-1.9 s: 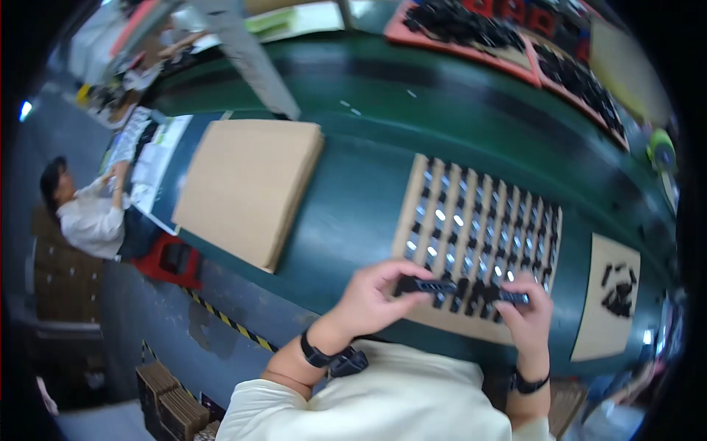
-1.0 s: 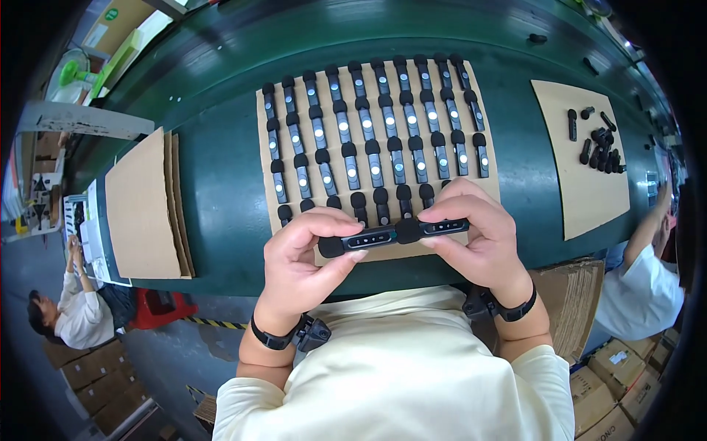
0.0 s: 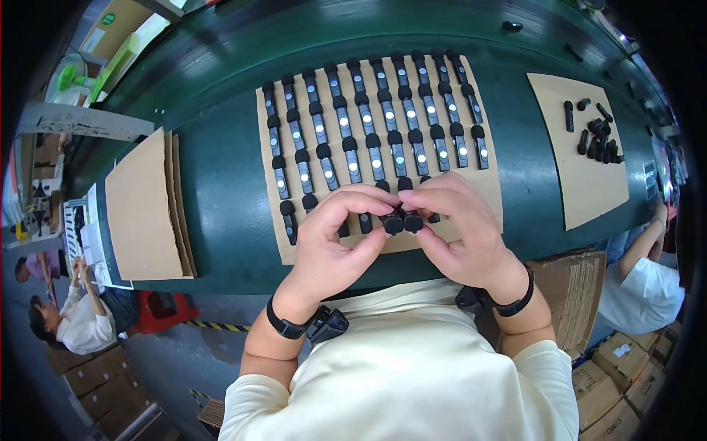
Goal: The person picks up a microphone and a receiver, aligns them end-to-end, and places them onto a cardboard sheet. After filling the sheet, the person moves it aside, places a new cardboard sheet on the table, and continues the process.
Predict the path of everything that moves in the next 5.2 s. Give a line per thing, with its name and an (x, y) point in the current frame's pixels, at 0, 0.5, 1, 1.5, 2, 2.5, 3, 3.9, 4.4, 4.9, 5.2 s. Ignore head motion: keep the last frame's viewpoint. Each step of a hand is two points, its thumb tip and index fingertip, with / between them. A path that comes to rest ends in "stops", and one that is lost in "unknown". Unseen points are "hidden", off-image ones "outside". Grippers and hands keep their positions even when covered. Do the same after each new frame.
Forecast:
black clip-on microphone: (393, 222) (421, 219) (425, 219) (435, 228) (436, 234) (438, 233) (499, 200) (466, 189) stops
black clip-on microphone: (413, 220) (477, 206) (469, 201) (468, 184) stops
brown cardboard sheet: (140, 209) (140, 209) (140, 209) (140, 209) (140, 209) (140, 209) (140, 209) (140, 209) (140, 209) (161, 208) (158, 206)
left hand: (384, 234)/(386, 212) (406, 232)/(412, 209) (414, 231)/(417, 208) (423, 239)/(431, 219) (420, 246)/(423, 225) (415, 243)/(421, 223) (388, 243)/(396, 225) (322, 231)/(317, 220) (135, 285)/(135, 280) (127, 268)/(131, 269) (121, 270)/(125, 266)
right hand: (418, 230)/(404, 200) (482, 220)/(482, 199) (480, 228)/(479, 219) (462, 234)/(469, 209) (428, 262)/(442, 223) (429, 255)/(438, 222) (490, 219)/(500, 209) (461, 218)/(468, 203) (194, 246)/(192, 229) (192, 213)/(195, 197) (180, 222)/(181, 207)

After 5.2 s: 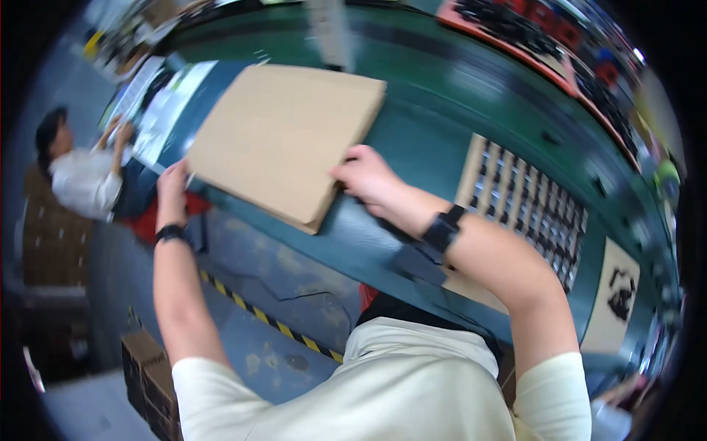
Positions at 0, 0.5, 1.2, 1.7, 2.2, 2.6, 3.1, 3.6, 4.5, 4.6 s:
brown cardboard sheet: (285, 138) (393, 153) (524, 234) stops
black clip-on microphone: (550, 138) (550, 138) (550, 138) (550, 138) (550, 138) (550, 138) (550, 138) (428, 92) (427, 265) (427, 267)
black clip-on microphone: (598, 185) (598, 185) (598, 185) (598, 185) (598, 185) (598, 185) (586, 150) (562, 134) (572, 274) (571, 276)
left hand: (180, 162)/(185, 161) (200, 199)/(209, 185) (438, 252)/(429, 247) (430, 238)/(425, 223) (463, 196)/(448, 162) (462, 196)/(449, 161) (463, 94)/(463, 73) (453, 91)/(450, 80) (490, 272)/(497, 250) (490, 275)/(499, 253)
right hand: (324, 172)/(330, 160) (480, 228)/(482, 202) (573, 291)/(578, 270) (571, 288)/(574, 269) (574, 257)/(575, 243) (575, 256)/(574, 241) (563, 159)/(564, 145) (546, 148)/(549, 143) (535, 285)/(547, 268) (535, 287)/(546, 270)

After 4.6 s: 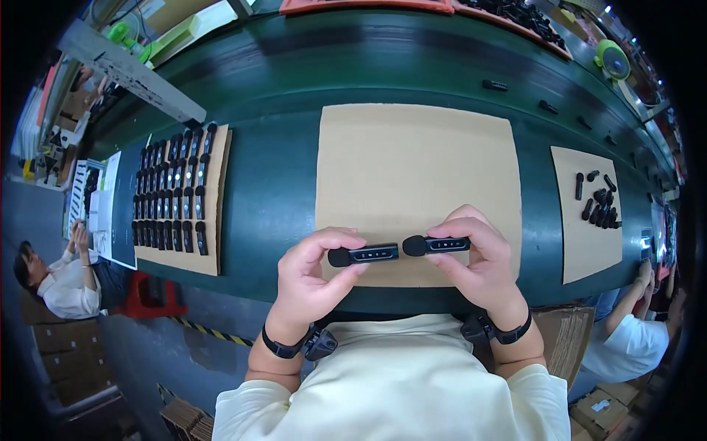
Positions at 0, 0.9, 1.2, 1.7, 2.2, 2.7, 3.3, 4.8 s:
black clip-on microphone: (363, 255) (377, 258) (385, 256) (395, 264) (356, 199) (321, 117) (326, 127) (327, 117)
black clip-on microphone: (436, 245) (446, 252) (458, 250) (415, 264) (384, 213) (346, 114) (349, 126) (352, 118)
left hand: (361, 264)/(354, 240) (377, 269)/(373, 248) (379, 265)/(387, 245) (384, 269)/(391, 251) (355, 211)/(361, 183) (333, 137)/(335, 127) (337, 154)/(335, 135) (339, 144)/(341, 103)
right hand: (430, 258)/(433, 235) (439, 264)/(443, 242) (456, 263)/(464, 233) (423, 267)/(414, 249) (408, 219)/(394, 195) (373, 133)/(365, 122) (375, 154)/(363, 127) (373, 143)/(360, 107)

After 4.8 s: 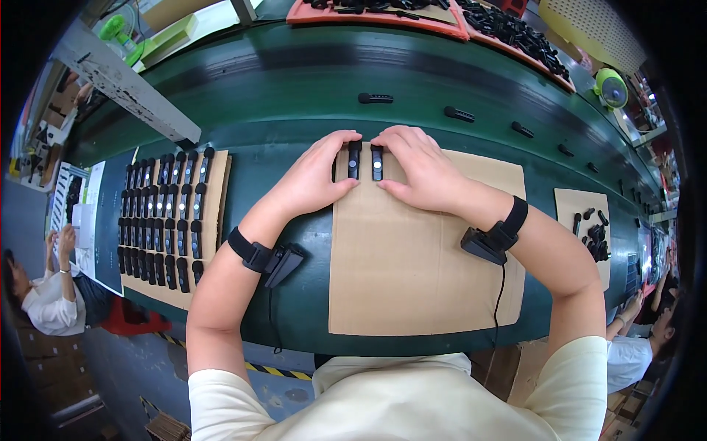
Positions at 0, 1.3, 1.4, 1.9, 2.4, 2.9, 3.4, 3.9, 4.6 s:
black clip-on microphone: (376, 98) (373, 126) (381, 146) (393, 200) (397, 211) (396, 211) (410, 213) (416, 206) (403, 178)
black clip-on microphone: (460, 114) (456, 152) (470, 163) (474, 213) (477, 224) (475, 222) (467, 214) (440, 211) (423, 189)
left hand: (353, 181)/(358, 136) (364, 135)/(366, 114) (371, 155)/(374, 130) (379, 218)/(387, 186) (388, 224)/(395, 196) (390, 224)/(400, 199) (387, 225)/(407, 203) (396, 219)/(413, 197) (394, 209)/(400, 200)
right hand: (389, 182)/(379, 144) (453, 171)/(445, 141) (466, 181)/(465, 149) (458, 227)/(466, 196) (460, 233)/(468, 207) (465, 238)/(473, 212) (469, 235)/(471, 207) (444, 221)/(442, 196) (435, 219)/(430, 211)

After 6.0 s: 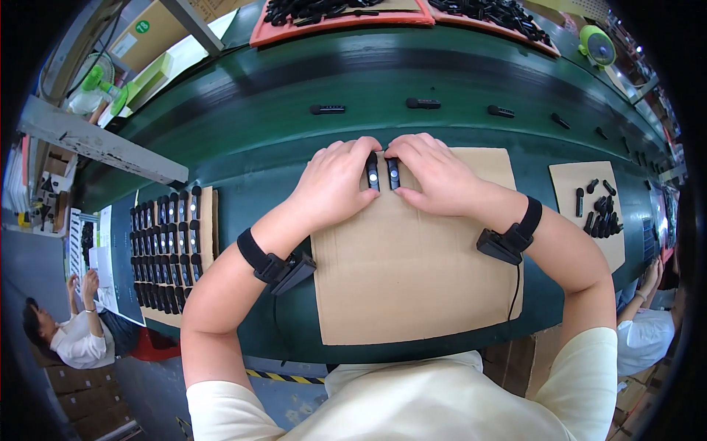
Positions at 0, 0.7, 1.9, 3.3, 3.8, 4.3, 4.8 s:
black clip-on microphone: (327, 109) (327, 109) (374, 325) (401, 322) (412, 321) (427, 238) (422, 180)
black clip-on microphone: (423, 104) (396, 103) (447, 355) (470, 341) (445, 354) (468, 251) (451, 183)
left hand: (372, 189)/(376, 151) (293, 118)/(288, 104) (371, 326)/(362, 303) (388, 324)/(395, 308) (396, 318)/(405, 301) (415, 230)/(423, 207) (416, 204)/(420, 196)
right hand: (404, 190)/(392, 157) (408, 111)/(405, 96) (437, 317)/(437, 300) (461, 317)/(460, 301) (433, 318)/(428, 307) (463, 228)/(459, 209) (453, 194)/(451, 185)

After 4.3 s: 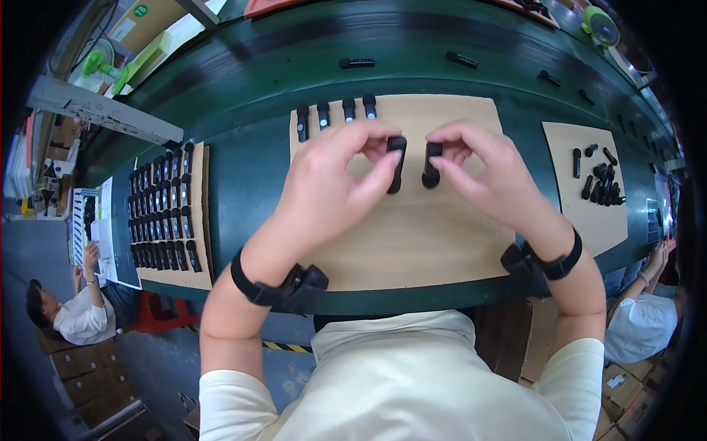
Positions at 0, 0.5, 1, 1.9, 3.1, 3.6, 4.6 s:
black clip-on microphone: (395, 163) (400, 123) (399, 132) (397, 115) stops
black clip-on microphone: (432, 164) (425, 122) (427, 129) (421, 115) stops
black clip-on microphone: (357, 63) (357, 63) (357, 63) (357, 63) (248, 87) (323, 245) (378, 294)
black clip-on microphone: (462, 60) (462, 60) (462, 60) (462, 60) (431, 74) (439, 235) (448, 272)
left hand: (387, 162)/(394, 137) (399, 149)/(402, 140) (399, 153)/(397, 139) (395, 130)/(402, 95) (264, 99)/(257, 90) (340, 253)/(330, 228) (374, 278)/(372, 258)
right hand: (443, 165)/(436, 144) (438, 142)/(435, 132) (438, 150)/(430, 125) (430, 134)/(418, 100) (462, 99)/(453, 79) (444, 246)/(445, 225) (442, 273)/(448, 255)

